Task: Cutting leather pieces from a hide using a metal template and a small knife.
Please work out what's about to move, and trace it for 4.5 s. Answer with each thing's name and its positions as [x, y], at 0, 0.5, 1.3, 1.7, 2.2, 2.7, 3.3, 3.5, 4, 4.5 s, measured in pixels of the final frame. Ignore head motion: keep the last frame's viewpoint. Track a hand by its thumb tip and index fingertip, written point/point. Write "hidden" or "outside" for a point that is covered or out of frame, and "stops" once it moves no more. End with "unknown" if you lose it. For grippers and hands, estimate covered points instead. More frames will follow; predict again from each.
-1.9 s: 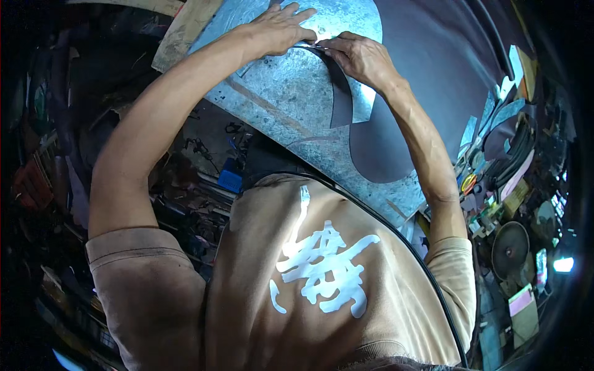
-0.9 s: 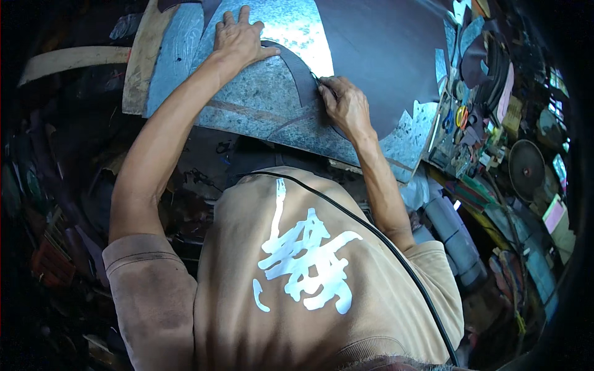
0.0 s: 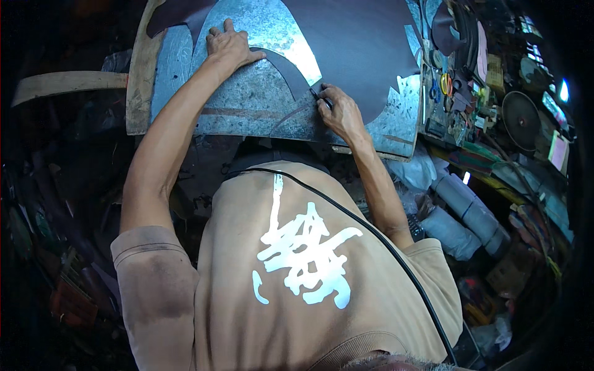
small knife: [317, 96] [320, 90] [319, 79] [324, 72] [313, 109] [321, 106] [321, 93] [312, 89] [357, 125] [445, 123]
pointed leather offcut: [288, 71] [288, 71] [288, 71] [288, 71] [288, 71] [293, 66] [285, 84] [284, 83] [319, 125] hidden
left hand: [262, 56]/[239, 36] [307, 71]/[293, 46] [298, 79]/[290, 52] [298, 79]/[291, 53] [261, 81]/[259, 75] [289, 67]/[291, 65] [264, 88]/[263, 88] [273, 84]/[271, 84] [329, 107]/[324, 113] [291, 128]/[293, 110]
right hand: [324, 102]/[324, 95] [332, 91]/[329, 86] [329, 76]/[319, 75] [334, 68]/[327, 67] [327, 120]/[319, 104] [327, 120]/[319, 100] [321, 99]/[325, 84] [314, 97]/[313, 86] [345, 124]/[344, 117] [450, 112]/[450, 110]

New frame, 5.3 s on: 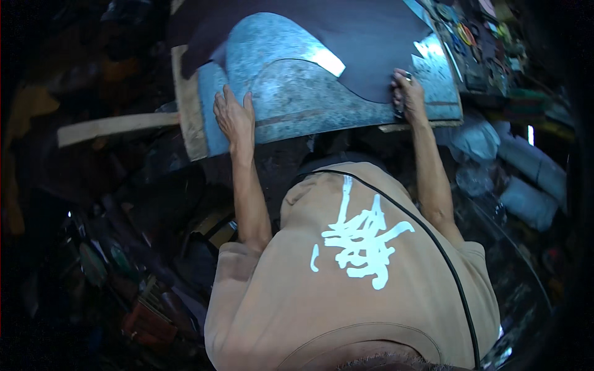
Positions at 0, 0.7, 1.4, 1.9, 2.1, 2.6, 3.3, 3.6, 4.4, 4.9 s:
curved metal template: [265, 39] [274, 37] [261, 73] [300, 100] [368, 13] [390, 38] [378, 38] [379, 48] [380, 47] [432, 10]
small knife: [402, 95] [400, 91] [315, 143] [405, 153] [437, 137] [432, 115] [421, 103] [418, 102] [441, 115] [482, 52]
U-shaped leather piece: hidden hidden hidden [269, 54] [271, 73] [271, 70] outside outside hidden hidden
left hand: [250, 93]/[231, 84] [231, 88]/[230, 90] [269, 125]/[275, 119] [240, 85]/[248, 89] [250, 57]/[238, 46] [251, 47]/[241, 48] unknown
right hand: [397, 74]/[395, 71] [397, 71]/[394, 71] [292, 142]/[297, 141] [394, 170]/[389, 164] [420, 141]/[420, 139] [418, 104]/[417, 101] [419, 103]/[411, 94] [415, 103]/[410, 90] [435, 100]/[430, 100] [486, 33]/[485, 37]

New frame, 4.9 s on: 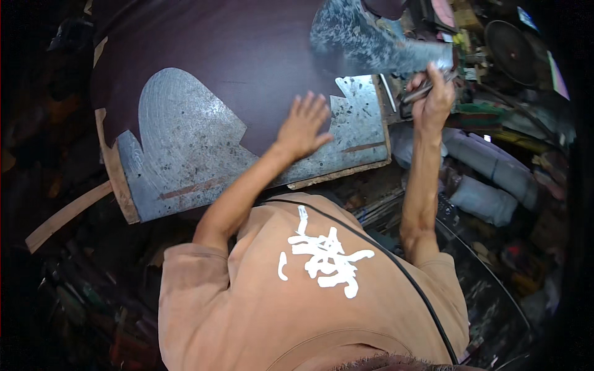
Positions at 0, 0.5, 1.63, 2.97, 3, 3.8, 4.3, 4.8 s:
curved metal template: [357, 42] [308, 54] [299, 100] [288, 114] [297, 108] [341, 76] [249, 137] [249, 137]
small knife: [422, 90] outside [380, 68] [341, 145] [351, 147] [370, 135] [331, 20] [336, 3]
large dark leather hide: [237, 46] [237, 46] [185, 33] [185, 65] [185, 65] [226, 116] [202, 18] [223, 35]
left hand: [331, 136]/[326, 105] [197, 133]/[195, 128] [126, 113]/[112, 120] [168, 107]/[163, 101] [165, 104]/[163, 100] [212, 156]/[209, 153] [181, 132]/[186, 130] [147, 77]/[147, 77]
right hand: [432, 65]/[430, 69] outside [368, 60]/[379, 70] [328, 122]/[334, 115] [345, 117]/[351, 110] [372, 111]/[378, 108] [320, 15]/[325, 18] outside

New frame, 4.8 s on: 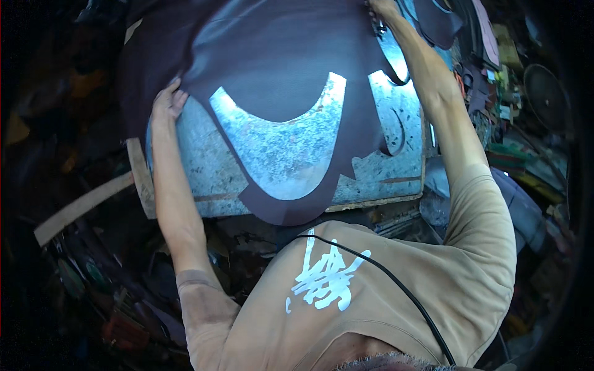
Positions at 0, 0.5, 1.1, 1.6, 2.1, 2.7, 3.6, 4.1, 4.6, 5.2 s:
curved metal template: [285, 158] [285, 158] [280, 137] [289, 142] [299, 147] [289, 145] [288, 153] [301, 156] [304, 151] [289, 156]
small knife: [379, 20] [373, 43] [349, 73] [350, 96] [349, 163] [357, 110] [357, 92] [369, 142] [350, 174] [344, 177]
large dark leather hide: [269, 46] [258, 52] [248, 90] stops
left hand: [179, 78]/[178, 77] [183, 113]/[177, 112] [232, 110]/[214, 82] [240, 126]/[218, 93] [255, 154]/[224, 127] [248, 143]/[227, 112] [245, 141]/[227, 108] [260, 170]/[239, 139] unknown
right hand: [373, 3]/[376, 12] [362, 41]/[369, 43] [338, 80]/[344, 59] [338, 100]/[341, 79] [337, 164]/[343, 142] [348, 112]/[357, 91] [345, 97]/[348, 78] [354, 143]/[362, 136] [336, 177]/[342, 158] [332, 181]/[337, 162]

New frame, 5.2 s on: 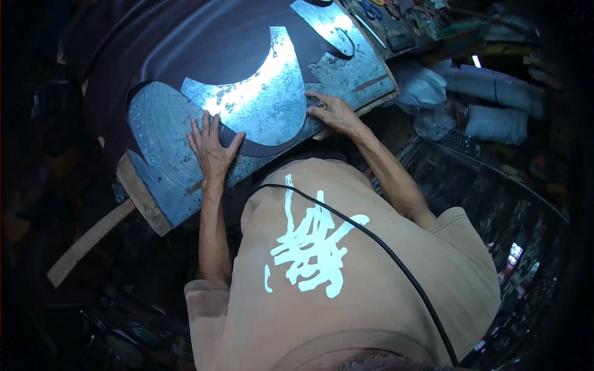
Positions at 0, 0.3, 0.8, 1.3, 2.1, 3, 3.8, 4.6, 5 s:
curved metal template: [262, 108] [258, 110] [266, 106] [257, 111] [271, 92] stops
small knife: [320, 104] [316, 106] [322, 105] [316, 112] [227, 120] [233, 123] [266, 139] [286, 139] [298, 130]
left hand: [242, 135]/[217, 115] [239, 137]/[214, 118] [242, 135]/[220, 113] [228, 145]/[212, 123] [231, 128]/[216, 100] [231, 129]/[218, 104] [246, 118]/[222, 92] [275, 124]/[249, 94] [272, 127]/[246, 96]
right hand: [310, 111]/[308, 95] [308, 112]/[305, 96] [313, 110]/[309, 100] [309, 115]/[301, 113] [235, 126]/[230, 114] [241, 127]/[236, 117] [273, 143]/[268, 134] [297, 138]/[289, 134] [309, 123]/[298, 122]

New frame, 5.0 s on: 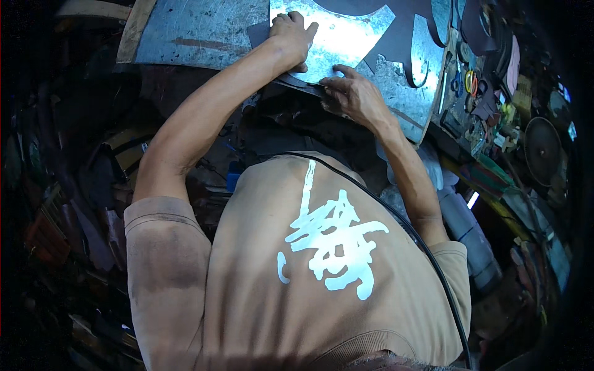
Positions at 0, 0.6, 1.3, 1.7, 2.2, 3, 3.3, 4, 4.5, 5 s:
small knife: [319, 86] [333, 84] [352, 74] [353, 75] [359, 67] [279, 84] [285, 85] [495, 126] [462, 38] outside
curved leather strip: [258, 34] [258, 34] [258, 34] [258, 34] [258, 34] [258, 34] [265, 57] [512, 110] hidden hidden
left hand: [300, 65]/[311, 23] [306, 75]/[312, 25] [308, 77]/[313, 25] [328, 71]/[317, 26] [333, 69]/[316, 22] [293, 33]/[297, 25] [292, 30]/[299, 26] [282, 40]/[285, 29] [264, 39]/[265, 12] [280, 31]/outside
right hand: [335, 90]/[326, 81] [347, 83]/[337, 77] [360, 73]/[351, 72] [370, 72]/[352, 72] [367, 61]/[361, 60] [289, 106]/[281, 86] [286, 98]/[284, 70] [496, 126]/[506, 117] [458, 38]/[461, 34] outside

